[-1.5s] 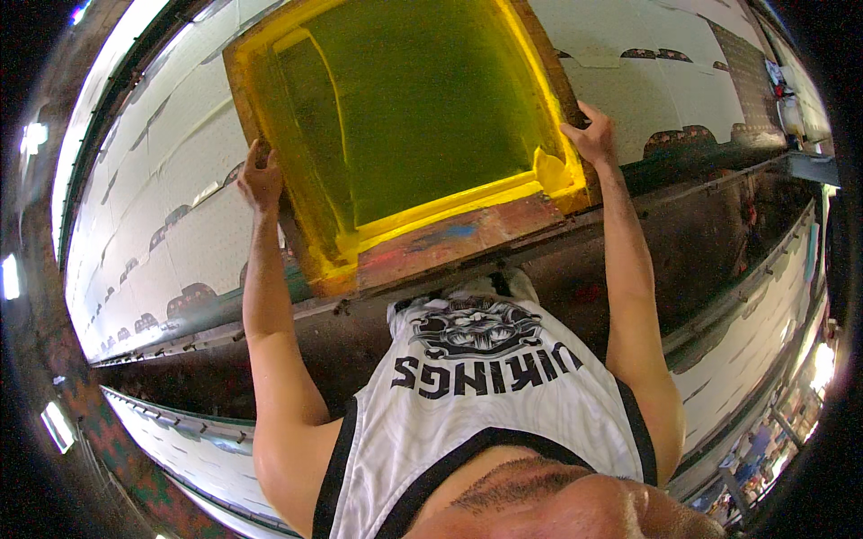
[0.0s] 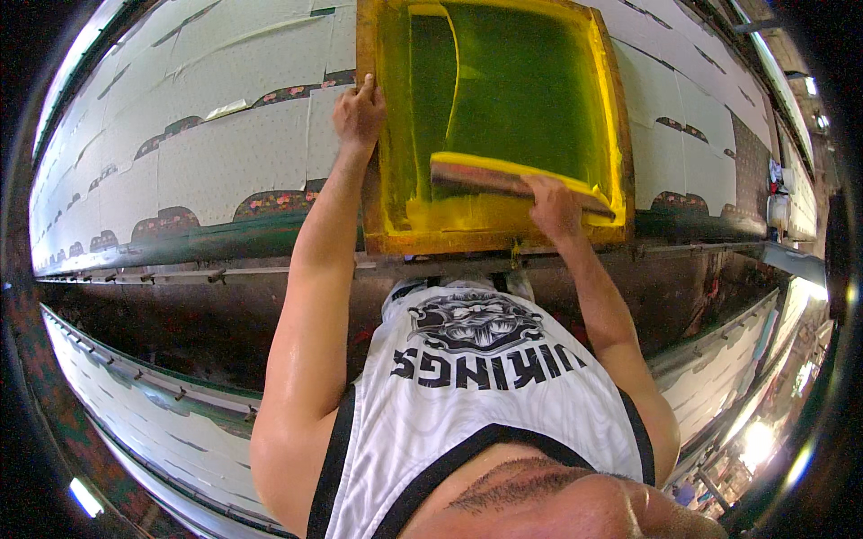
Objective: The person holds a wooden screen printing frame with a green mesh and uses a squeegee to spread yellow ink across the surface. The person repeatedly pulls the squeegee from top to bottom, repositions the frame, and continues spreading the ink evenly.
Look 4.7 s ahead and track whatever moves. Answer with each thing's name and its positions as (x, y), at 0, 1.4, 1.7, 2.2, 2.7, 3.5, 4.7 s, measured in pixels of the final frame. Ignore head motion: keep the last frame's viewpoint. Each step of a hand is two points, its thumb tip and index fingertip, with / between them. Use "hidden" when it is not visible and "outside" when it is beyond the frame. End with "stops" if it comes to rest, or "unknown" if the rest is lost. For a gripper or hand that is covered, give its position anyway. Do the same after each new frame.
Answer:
wooden screen printing frame with green mesh: (494, 115) (484, 119) (482, 117) (480, 119) (500, 118) (514, 111) (663, 138)
wooden squeegee: (520, 183) (476, 74) (497, 195) (501, 215) (514, 230) stops
left hand: (378, 89)/(370, 75) (363, 91)/(357, 82) (370, 90)/(360, 78) (369, 95)/(356, 79) (353, 97)/(340, 83) (328, 100)/(316, 89) (593, 102)/(585, 89)
right hand: (537, 200)/(526, 177) (483, 71)/(479, 64) (508, 199)/(501, 189) (514, 222)/(502, 208) (599, 184)/(615, 167) (622, 171)/(634, 153) (702, 190)/(707, 180)

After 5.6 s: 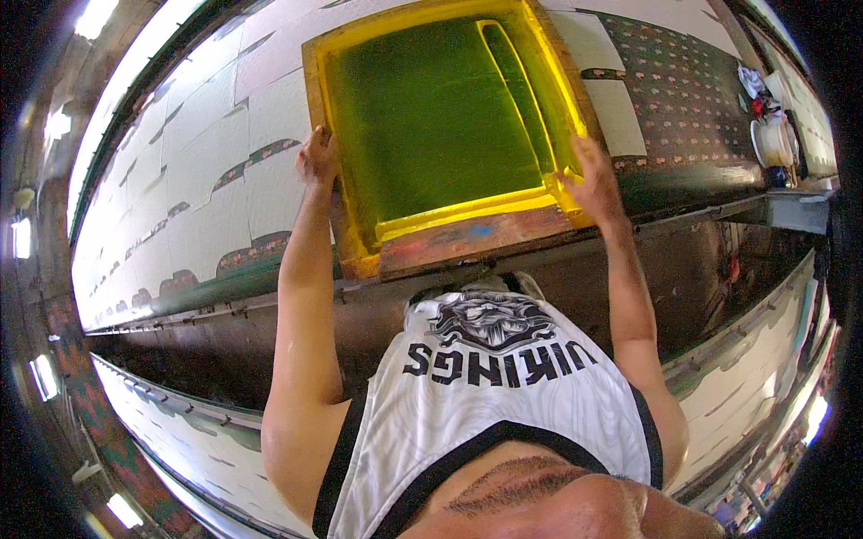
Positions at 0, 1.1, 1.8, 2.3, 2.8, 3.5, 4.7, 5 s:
wooden screen printing frame with green mesh: (442, 121) (447, 116) (445, 115) (448, 116) (450, 117) (455, 117) (475, 107) (468, 108)
wooden squeegee: (472, 234) (449, 101) (426, 46) (456, 16) (502, 149) (500, 211) (509, 219) (509, 219)
left hand: (335, 138)/(320, 129) (335, 129)/(326, 122) (331, 138)/(322, 130) (333, 136)/(324, 128) (335, 126)/(327, 122) (340, 126)/(329, 120) (323, 135)/(304, 131) (325, 140)/(307, 144)
right hand: (557, 171)/(573, 139) (451, 104)/(446, 99) (423, 45)/(426, 45) (451, 19)/(448, 14) (511, 154)/(495, 146) (506, 223)/(489, 205) (593, 156)/(609, 135) (592, 152)/(605, 135)

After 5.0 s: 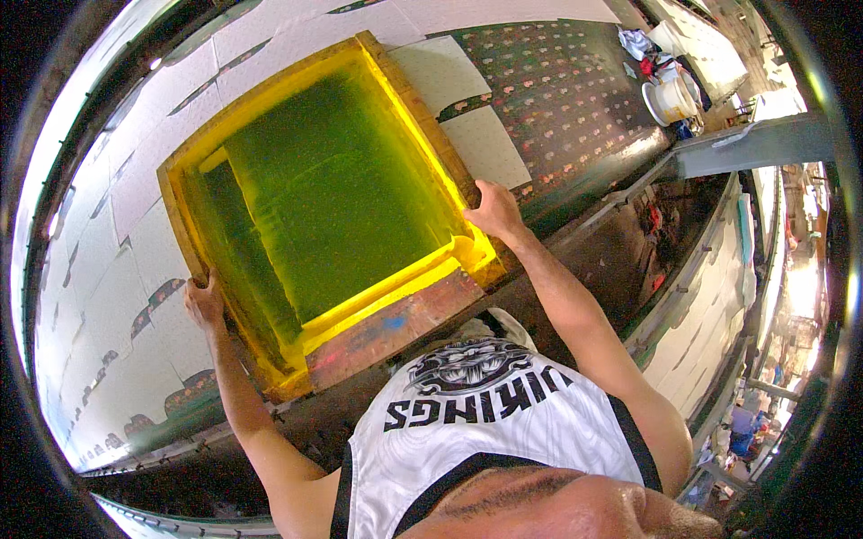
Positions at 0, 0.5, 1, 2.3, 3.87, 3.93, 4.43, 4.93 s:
wooden screen printing frame with green mesh: (329, 205) (332, 208) (351, 190) (639, 281) (705, 137) (701, 131) (697, 115) (723, 131)
left hand: (211, 271)/(198, 278) (210, 264)/(201, 276) (193, 235)/(181, 245) (663, 156)/(660, 133) (682, 60)/(675, 46) (675, 52)/(668, 39) (662, 35)/(657, 25) (709, 68)/(707, 61)
right hand: (469, 207)/(480, 181) (464, 212)/(467, 180) (493, 209)/(508, 172) (548, 414)/(572, 415) (702, 236)/(706, 235) (700, 226)/(704, 226) (703, 186)/(709, 191) (717, 193)/(725, 209)

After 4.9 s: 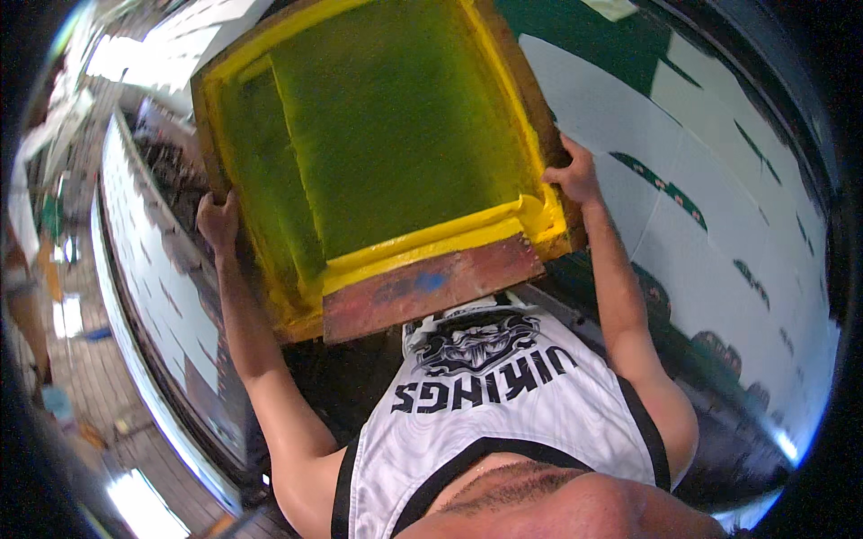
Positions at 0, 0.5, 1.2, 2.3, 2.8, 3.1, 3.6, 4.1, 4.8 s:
wooden screen printing frame with green mesh: (378, 146) (539, 158) (528, 159) (525, 166) (522, 167) stops
wooden squeegee: (430, 283) (430, 283) (430, 283) (430, 283) (481, 253) (492, 248) (529, 182) (559, 112) (566, 106)
left hand: (232, 188)/(217, 193) (423, 67)/(406, 60) (433, 110)/(417, 105) (417, 128)/(409, 133) (427, 138)/(430, 116) (429, 140)/(431, 122) stops
right hand: (545, 169)/(551, 133) (640, 255)/(656, 235) (601, 272)/(621, 257) (608, 286)/(610, 287) (497, 284)/(494, 257) (502, 274)/(499, 249) (529, 193)/(528, 177) (563, 115)/(558, 107) (567, 101)/(564, 95)

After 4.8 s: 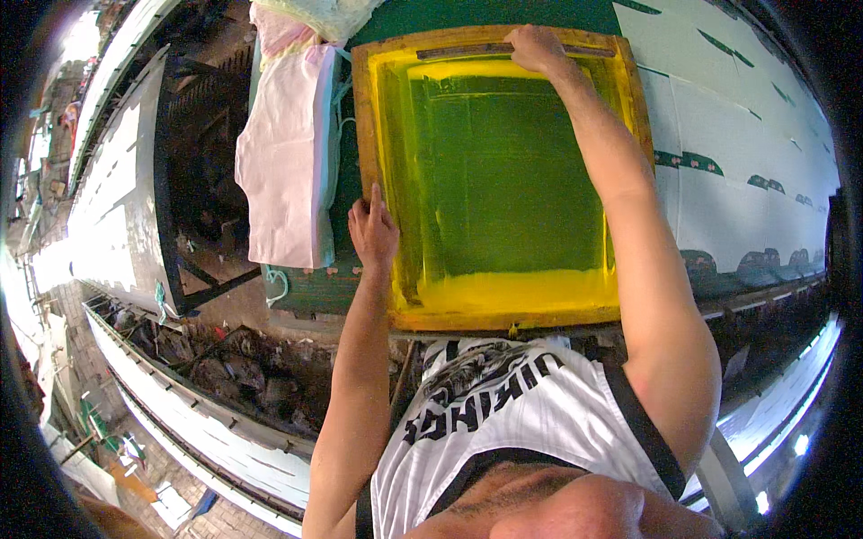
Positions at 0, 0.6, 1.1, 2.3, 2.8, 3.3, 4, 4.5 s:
wooden screen printing frame with green mesh: (503, 172) (508, 187) (510, 185) (526, 178) (529, 187) (574, 180) (695, 180) (690, 181)
wooden squeegee: (512, 50) (551, 220) (553, 252) (513, 282) stops
left hand: (381, 206)/(375, 183) (384, 202)/(376, 179) (389, 191)/(381, 172) (382, 193)/(356, 194) (378, 193)/(354, 191) (384, 180)/(362, 172) (603, 187)/(584, 188) (605, 191)/(591, 194)
right hand: (518, 50)/(507, 41) (552, 242)/(539, 229) (554, 291)/(539, 274) (622, 244)/(643, 223) (636, 252)/(653, 232) (681, 236)/(695, 215) (743, 243)/(752, 228) (740, 239)/(749, 226)

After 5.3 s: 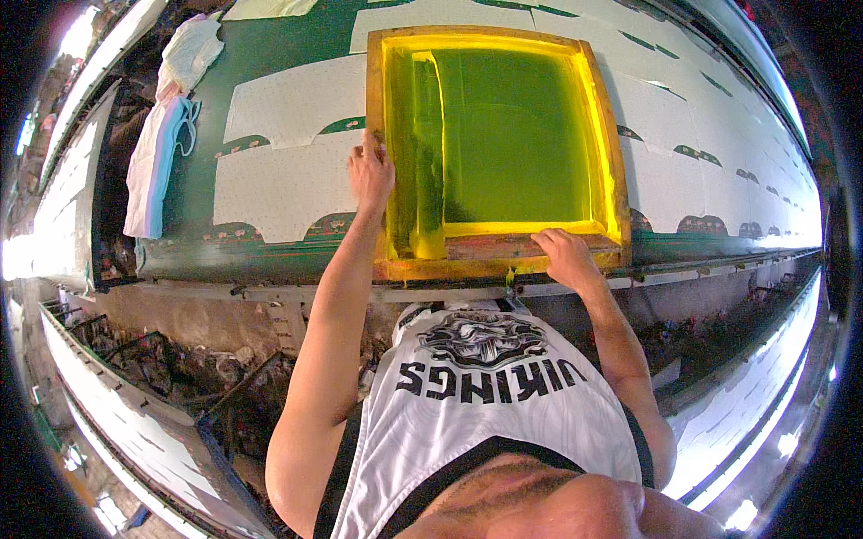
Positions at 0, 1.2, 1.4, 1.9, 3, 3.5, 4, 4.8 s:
wooden squeegee: (529, 245) (476, 55) (466, 56) (492, 174) (511, 260) stops
left hand: (385, 150)/(371, 138) (376, 168)/(373, 144) (371, 166)/(369, 143) (379, 155)/(376, 136) (374, 152)/(364, 135) (366, 153)/(350, 147) (367, 152)/(350, 147) (375, 154)/(353, 148)
right hand: (549, 258)/(536, 239) (485, 53)/(482, 49) (474, 50)/(471, 46) (505, 176)/(498, 170) (604, 224)/(605, 216) (642, 135)/(645, 125) (648, 107)/(646, 91) (602, 224)/(616, 210)

